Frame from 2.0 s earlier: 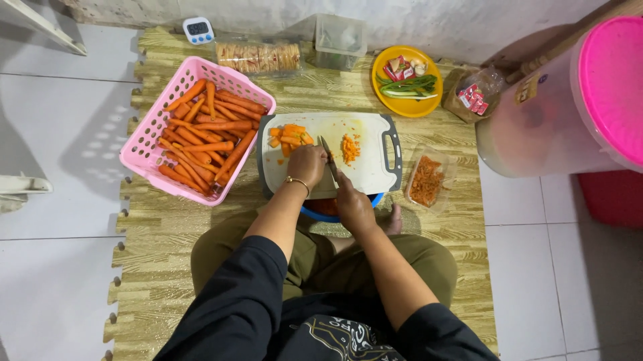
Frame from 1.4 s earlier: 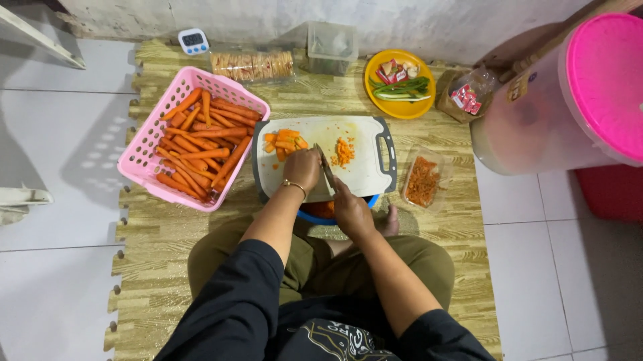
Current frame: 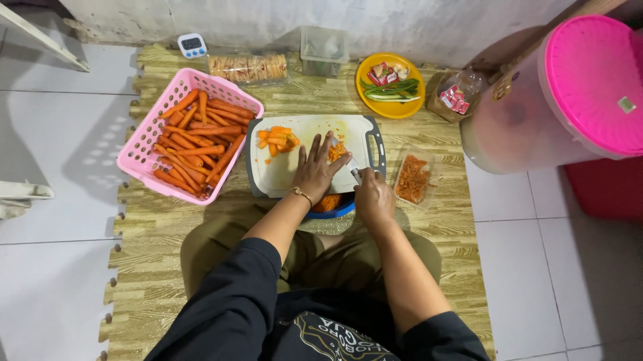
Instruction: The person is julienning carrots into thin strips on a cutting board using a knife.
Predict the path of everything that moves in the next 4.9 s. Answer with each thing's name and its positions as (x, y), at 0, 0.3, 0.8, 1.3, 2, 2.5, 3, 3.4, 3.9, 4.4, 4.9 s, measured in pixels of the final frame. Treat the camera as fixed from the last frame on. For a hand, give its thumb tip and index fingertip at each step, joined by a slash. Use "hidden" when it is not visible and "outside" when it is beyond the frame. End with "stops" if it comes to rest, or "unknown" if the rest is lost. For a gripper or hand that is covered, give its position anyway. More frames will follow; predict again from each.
kitchen knife: (348, 163) (356, 162) (362, 166) (361, 173) (353, 160) (347, 140) stops
white and grey cutting board: (315, 154) (315, 154) (315, 154) (318, 162) (345, 172) (339, 160) stops
pile of diced carrot: (337, 150) (338, 144) (338, 156) (350, 155) stops
left hand: (324, 171)/(348, 155) (330, 159)/(347, 145) (326, 165)/(327, 149) (328, 177)/(322, 175) (345, 182)/(344, 180) (299, 151)/(300, 145) (293, 141)/(292, 142) (290, 144)/(294, 135) (293, 141)/(293, 124) (297, 148)/(298, 138) (293, 138)/(294, 129)
right hand: (356, 190)/(362, 177) (368, 190)/(372, 179) (376, 193)/(380, 180) (371, 204)/(376, 190) (355, 181)/(360, 170) (350, 167)/(354, 157) stops

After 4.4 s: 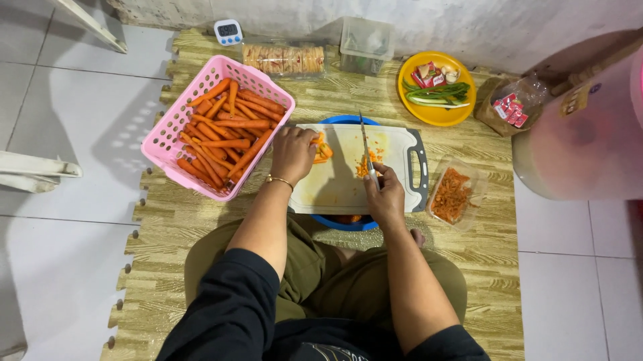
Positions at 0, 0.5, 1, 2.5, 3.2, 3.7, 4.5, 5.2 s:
kitchen knife: (366, 146) (366, 149) (367, 146) (366, 147) (356, 156) (355, 133) stops
small stack of carrot slices: hidden hidden hidden (304, 149) (326, 151) (348, 159) stops
left hand: (315, 148)/(316, 138) (311, 138)/(313, 128) (313, 154)/(312, 146) (304, 141)/(300, 137) (325, 159)/(324, 154) (325, 156)/(330, 153) (320, 151)/(320, 145) (344, 165)/(343, 161)
right hand: (367, 179)/(373, 166) (368, 178)/(373, 166) (368, 177)/(374, 165) (367, 178)/(373, 165) (357, 183)/(363, 169) (347, 170)/(349, 171) (350, 170)/(350, 170) (353, 169)/(355, 168)

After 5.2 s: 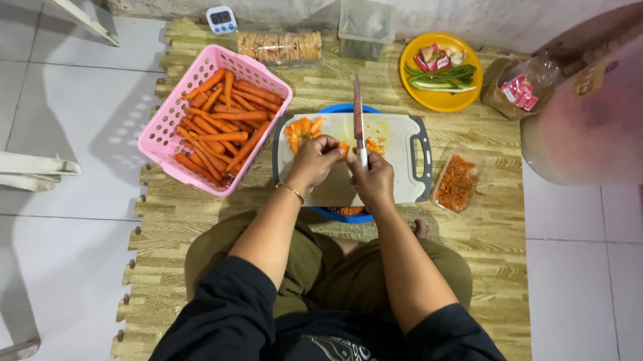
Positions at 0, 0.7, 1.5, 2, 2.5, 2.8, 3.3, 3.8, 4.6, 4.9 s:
kitchen knife: (359, 120) (346, 169) (344, 167) (344, 159) stops
right hand: (352, 157)/(355, 156) (352, 204)/(352, 180) (353, 204)/(348, 177) (353, 199)/(349, 172) (349, 202)/(351, 174) (349, 200)/(350, 174) (349, 193)/(347, 172) (348, 192)/(348, 174) stops

